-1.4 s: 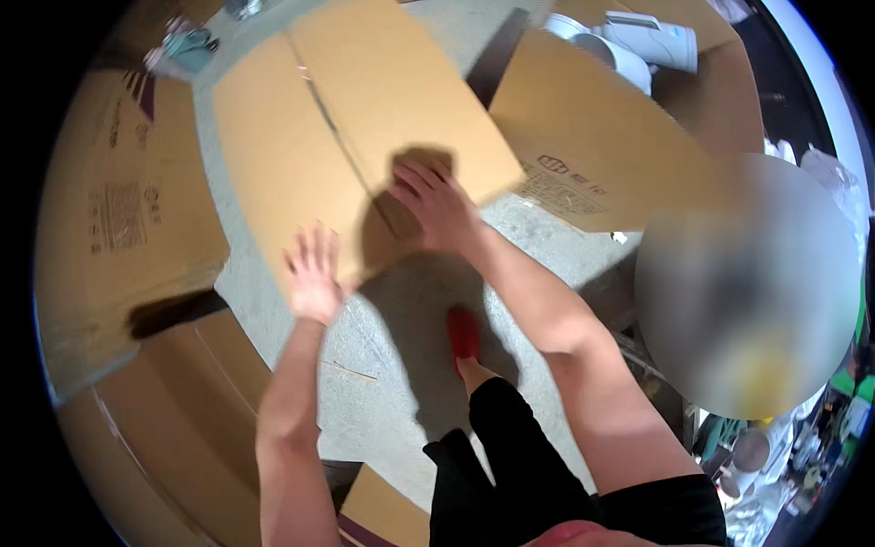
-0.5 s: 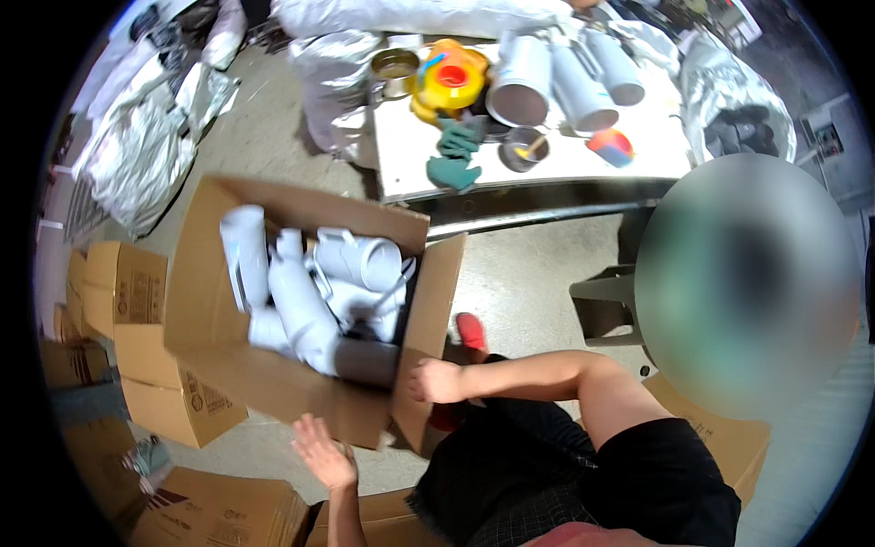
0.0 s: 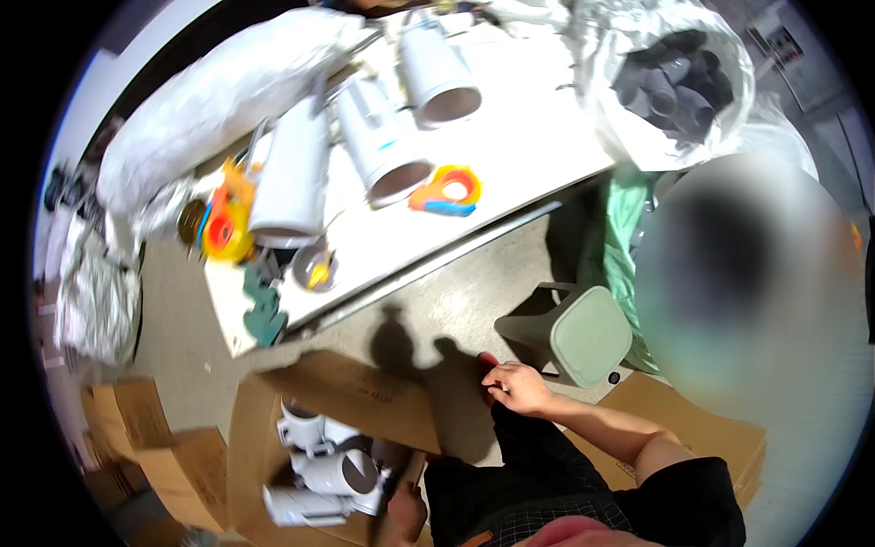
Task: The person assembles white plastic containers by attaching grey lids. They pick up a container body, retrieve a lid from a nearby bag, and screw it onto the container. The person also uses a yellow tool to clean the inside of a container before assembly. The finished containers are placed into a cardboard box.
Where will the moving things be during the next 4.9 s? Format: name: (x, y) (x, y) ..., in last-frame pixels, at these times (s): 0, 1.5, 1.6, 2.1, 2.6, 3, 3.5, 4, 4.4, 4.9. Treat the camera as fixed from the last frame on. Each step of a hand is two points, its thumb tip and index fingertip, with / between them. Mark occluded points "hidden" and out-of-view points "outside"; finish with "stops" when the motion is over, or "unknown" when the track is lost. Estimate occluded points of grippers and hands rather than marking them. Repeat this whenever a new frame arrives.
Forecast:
large open cardboard box: (332, 458) (439, 361) stops
white plastic flask body: hidden (472, 463) (473, 458) (473, 452) (465, 491) (396, 177) (525, 66) (525, 75) stops
white plastic flask body: hidden (453, 390) (453, 390) (418, 410) (496, 410) (567, 81) (559, 56) (579, 68) stops
white plastic flask body: hidden (386, 392) (386, 392) (367, 362) (398, 382) (629, 45) (616, 53) (628, 62) stops
white plastic flask body: hidden (437, 295) (437, 295) (437, 295) hidden hidden hidden (448, 321) (447, 306) (456, 301)
white plastic flask body: hidden (418, 382) (418, 382) (418, 382) (418, 382) (418, 382) (418, 382) (418, 382) (391, 367) (390, 426)
left hand: (414, 489)/(414, 488) (445, 425)/(426, 443) (441, 466)/(430, 486) (460, 467)/(460, 473) (452, 490)/(455, 498) (467, 289)/(445, 287) (547, 119)/(541, 104) (452, 412)/(446, 420) (428, 383)/(428, 368) (425, 456)/(422, 451)
right hand: (491, 390)/(488, 384) (469, 325)/(454, 322) (448, 343)/(418, 346) (399, 369)/(382, 368) (445, 396)/(434, 402) (592, 105)/(603, 87) (585, 89)/(597, 76) (409, 328)/(390, 324) (418, 293)/(404, 275) (493, 332)/(481, 323)

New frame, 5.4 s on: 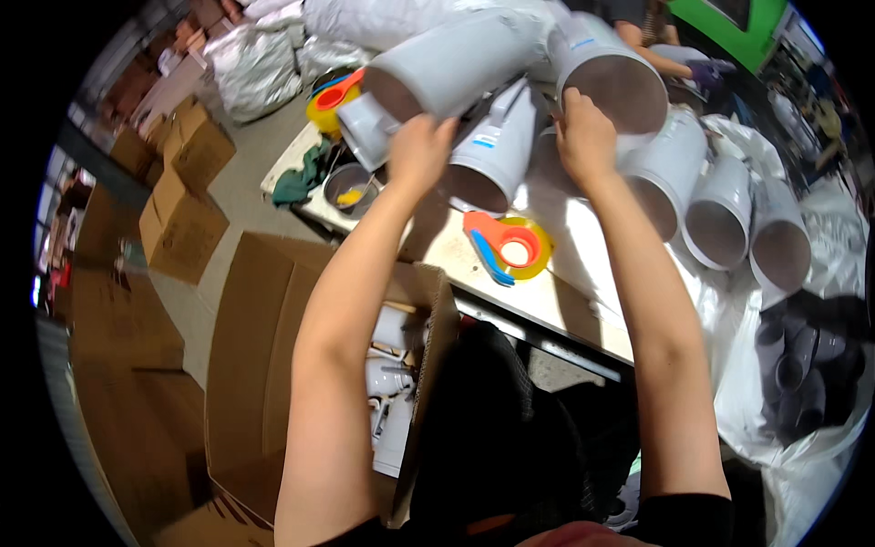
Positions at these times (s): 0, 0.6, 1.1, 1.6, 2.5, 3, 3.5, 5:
white plastic flask body: (608, 79) (657, 137) stops
white plastic flask body: (451, 66) (469, 87) stops
white plastic flask body: (412, 436) (412, 436) (412, 436) (412, 436) (412, 436) (360, 404) (290, 351) (738, 95)
white plastic flask body: (346, 416) (346, 416) (346, 416) (346, 416) (366, 436) (350, 432) (216, 395) (782, 185)
white plastic flask body: (353, 373) (353, 373) (383, 363) (378, 373) (415, 374) (362, 416) (639, 317) (822, 276)
white plastic flask body: hidden (325, 318) (372, 318) (381, 313) (395, 315) (322, 310) (850, 255) (856, 342)
grey plastic cup lid: (350, 190) (350, 190) (350, 190) (350, 190) (350, 190) (350, 190) hidden (370, 186)
yellow popsicle on a wooden stick: (351, 196) (351, 196) (351, 196) (351, 196) (351, 196) (351, 196) hidden (368, 189)
left hand: (452, 121)/(432, 137) (348, 386)/(340, 383) (349, 356)/(344, 357) (364, 373)/(359, 375) (373, 464)/(359, 456) (381, 439)/(364, 431) (236, 402)/(218, 388) (367, 205)/(360, 194)
right hand: (560, 118)/(565, 103) (344, 289)/(330, 280) (382, 304)/(365, 290) (361, 321)/(368, 314) (396, 344)/(387, 338) (340, 365)/(340, 366) (777, 388)/(813, 370) (624, 379)/(636, 361)

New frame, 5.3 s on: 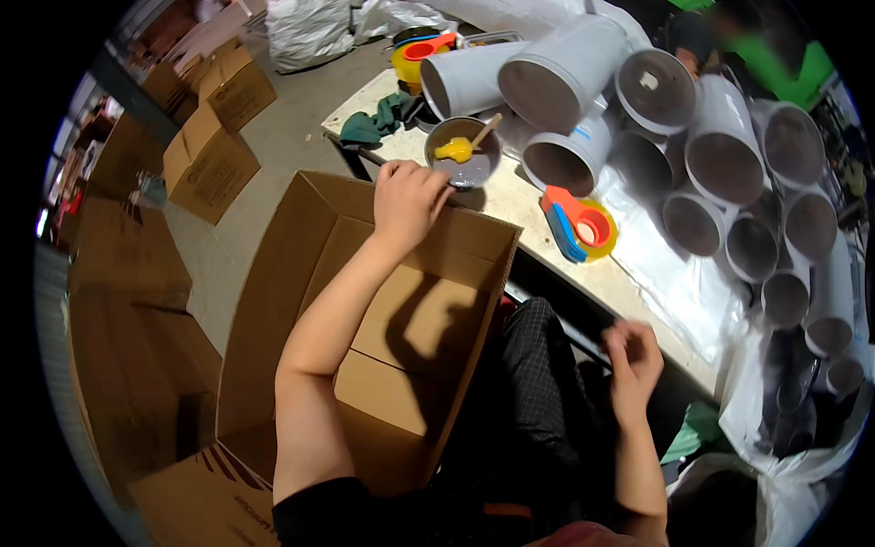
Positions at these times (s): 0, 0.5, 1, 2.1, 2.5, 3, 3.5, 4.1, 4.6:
grey plastic cup lid: (462, 152) (675, 419) (699, 469) (747, 459) (752, 461) (758, 470) (738, 502) (724, 507) (720, 494)
yellow popsicle on a wooden stick: (462, 146) (669, 429) (694, 472) (757, 474) (767, 481) (757, 487) hidden hidden hidden
left hand: (451, 191)/(446, 179) (603, 407)/(613, 406) (649, 447)/(651, 417) (703, 469)/(715, 386) (707, 469)/(722, 385) (720, 499)/(733, 397) outside/(764, 461) outside/(765, 471) outside/(755, 478)
right hand: (612, 337)/(620, 322) (682, 394)/(670, 359) (697, 443)/(699, 417) (738, 458)/(740, 448) (748, 461)/(747, 448) (760, 487)/(749, 473) (757, 545)/(743, 537) outside (753, 540)/(751, 541)

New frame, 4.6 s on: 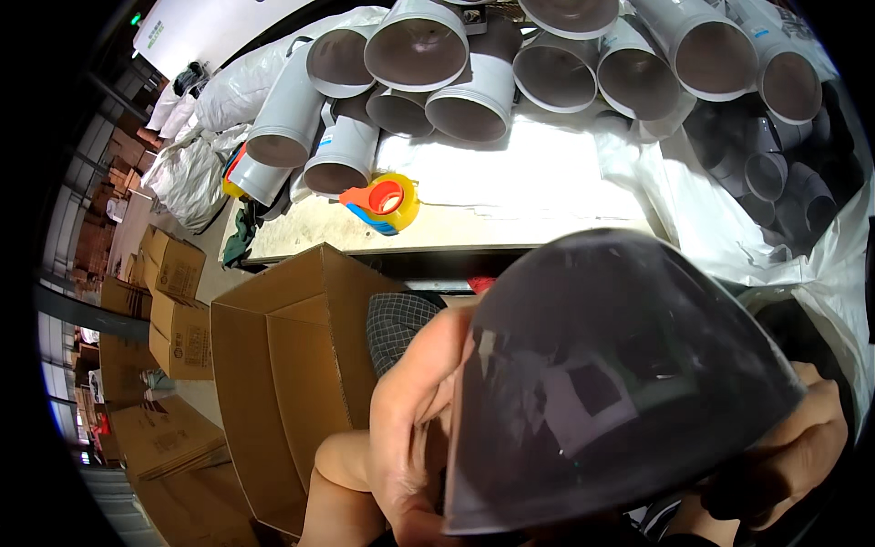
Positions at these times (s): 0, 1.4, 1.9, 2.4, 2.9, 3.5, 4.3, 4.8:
grey plastic cup lid: (615, 383) (548, 269) (534, 278) (549, 282) (554, 276) (565, 278) (626, 383) (582, 326)
yellow popsicle on a wooden stick: hidden (559, 272) (531, 288) (542, 295) (544, 289) (566, 310) (654, 354) (710, 383)
left hand: outside/(490, 344) (504, 361)/(487, 225) (491, 379)/(456, 227) (474, 393)/(464, 225) (493, 399)/(467, 217) (502, 415)/(463, 212) outside/(431, 257) (474, 520)/(452, 247)
right hand: (750, 456)/(755, 452) (658, 307)/(644, 283) (640, 320)/(620, 295) (667, 351)/(651, 322) (658, 338)/(636, 300) (686, 364)/(660, 331) (757, 526)/(729, 499) (748, 447)/(743, 408)

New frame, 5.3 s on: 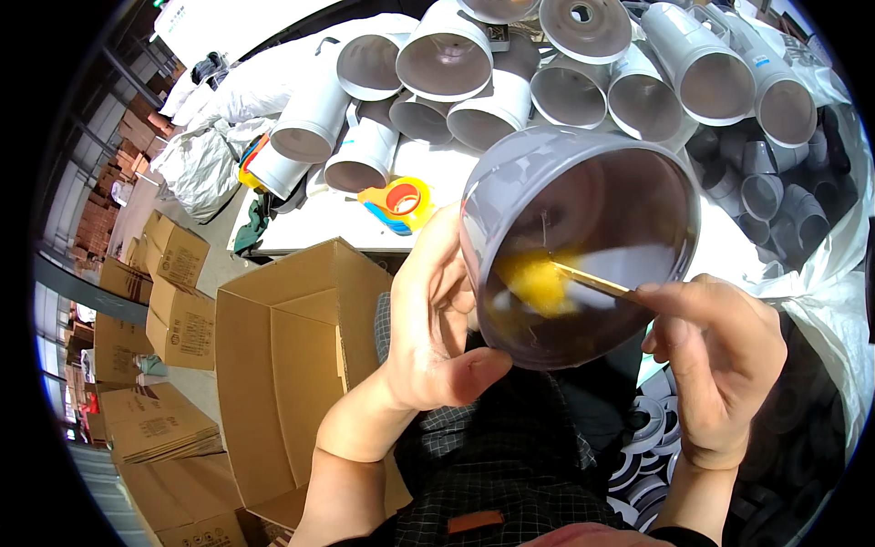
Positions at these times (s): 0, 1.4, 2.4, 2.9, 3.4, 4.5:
grey plastic cup lid: (580, 246) hidden (810, 199) (575, 273) (422, 268) (675, 299)
yellow popsicle on a wooden stick: (554, 275) hidden (839, 242) (700, 213) hidden hidden
right hand: (674, 321)/(657, 294) (741, 491)/(754, 449) (856, 323)/(861, 289) (742, 277)/(733, 244) (440, 300)/(467, 209) (666, 309)/(702, 280)

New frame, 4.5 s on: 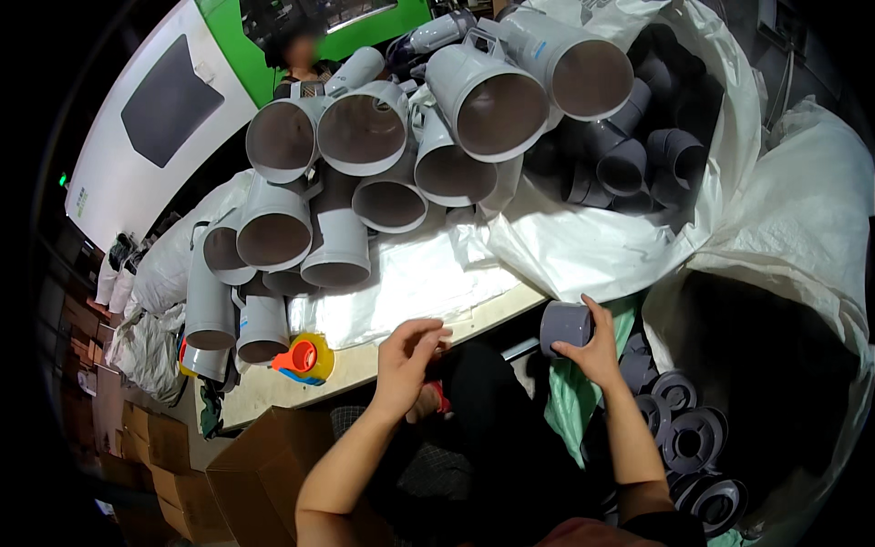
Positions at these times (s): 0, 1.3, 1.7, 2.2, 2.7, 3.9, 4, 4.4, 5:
white plastic flask body: (485, 100) (356, 323) (345, 403) (401, 423) (415, 427) (410, 443) (404, 428) (463, 417) (496, 428)
grey plastic cup lid: (566, 330) (530, 369) (507, 399) hidden hidden hidden hidden hidden hidden
grey round screw-on base: hidden hidden hidden (677, 393) (442, 343) (401, 366) (417, 360) (543, 375) (562, 377)
thin clear plastic bag: hidden hidden hidden hidden hidden (367, 316) (367, 316) (427, 289) (437, 292)
left hand: (433, 334)/(439, 323) (238, 408)/(251, 390) (218, 440)/(220, 424) (286, 374)/(315, 393) (343, 411)/(357, 312) (407, 397)/(369, 354) (371, 378)/(365, 340) (412, 296)/(410, 299) (423, 288)/(436, 301)
right hand: (561, 343)/(587, 296) (545, 358)/(543, 309) (505, 405)/(498, 371) (658, 407)/(670, 384) (507, 320)/(491, 288) (421, 402)/(429, 357) (465, 389)/(477, 367) (576, 307)/(565, 327) (449, 322)/(454, 311)

